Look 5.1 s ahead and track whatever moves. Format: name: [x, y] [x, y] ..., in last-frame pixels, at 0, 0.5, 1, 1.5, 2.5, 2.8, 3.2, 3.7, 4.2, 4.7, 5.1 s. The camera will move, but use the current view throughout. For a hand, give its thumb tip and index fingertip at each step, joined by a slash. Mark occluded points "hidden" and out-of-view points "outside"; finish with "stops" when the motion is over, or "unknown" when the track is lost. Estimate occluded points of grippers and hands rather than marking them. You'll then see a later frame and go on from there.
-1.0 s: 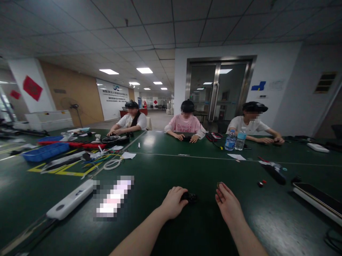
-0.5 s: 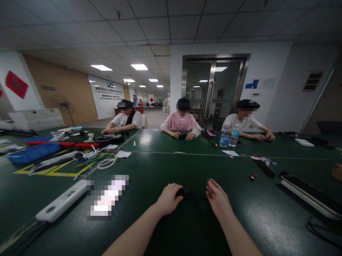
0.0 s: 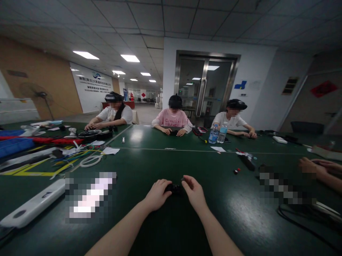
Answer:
right hand: [184, 182]/[183, 176] [175, 194]/[173, 187] [178, 196]/[174, 184] [177, 195]/[174, 186] stops

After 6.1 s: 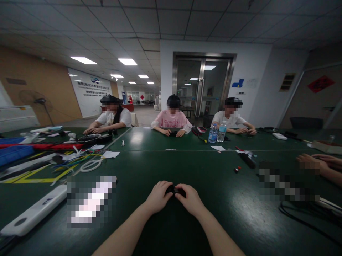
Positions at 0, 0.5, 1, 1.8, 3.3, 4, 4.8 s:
small battery-like part: hidden hidden hidden [188, 179] [191, 172] hidden hidden
right hand: [177, 195]/[175, 189] [177, 194]/[174, 189] [177, 194]/[174, 190] [190, 179]/[189, 175] [193, 172]/[192, 169] [177, 194]/[173, 188] [177, 195]/[174, 188]

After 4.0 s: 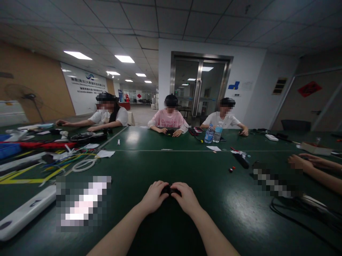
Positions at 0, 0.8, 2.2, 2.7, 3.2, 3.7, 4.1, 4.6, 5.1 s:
right hand: [173, 194]/[169, 188] [173, 195]/[169, 188] [172, 195]/[170, 189] [173, 194]/[170, 189] [173, 194]/[170, 189] [173, 194]/[170, 189] [173, 194]/[170, 189] [173, 194]/[170, 189] [182, 179]/[182, 175]

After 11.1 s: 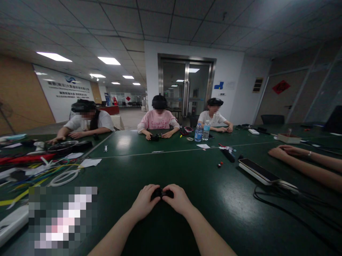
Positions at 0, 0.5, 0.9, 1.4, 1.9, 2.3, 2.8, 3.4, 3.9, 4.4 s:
small battery-like part: hidden hidden hidden [169, 183] [179, 176] [180, 176] hidden hidden hidden hidden
right hand: [164, 198]/[162, 192] [164, 197]/[162, 191] [164, 196]/[162, 191] [170, 186]/[168, 182] [183, 177]/[181, 172] [182, 175]/[181, 174] [164, 196]/[162, 190] stops

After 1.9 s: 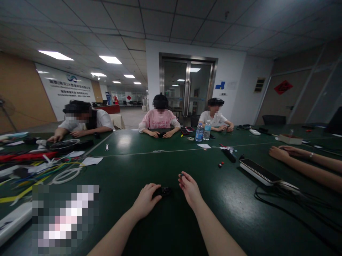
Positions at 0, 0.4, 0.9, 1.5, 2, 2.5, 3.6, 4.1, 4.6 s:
right hand: [184, 177]/[182, 172] [183, 175]/[182, 173] [165, 195]/[163, 189] stops

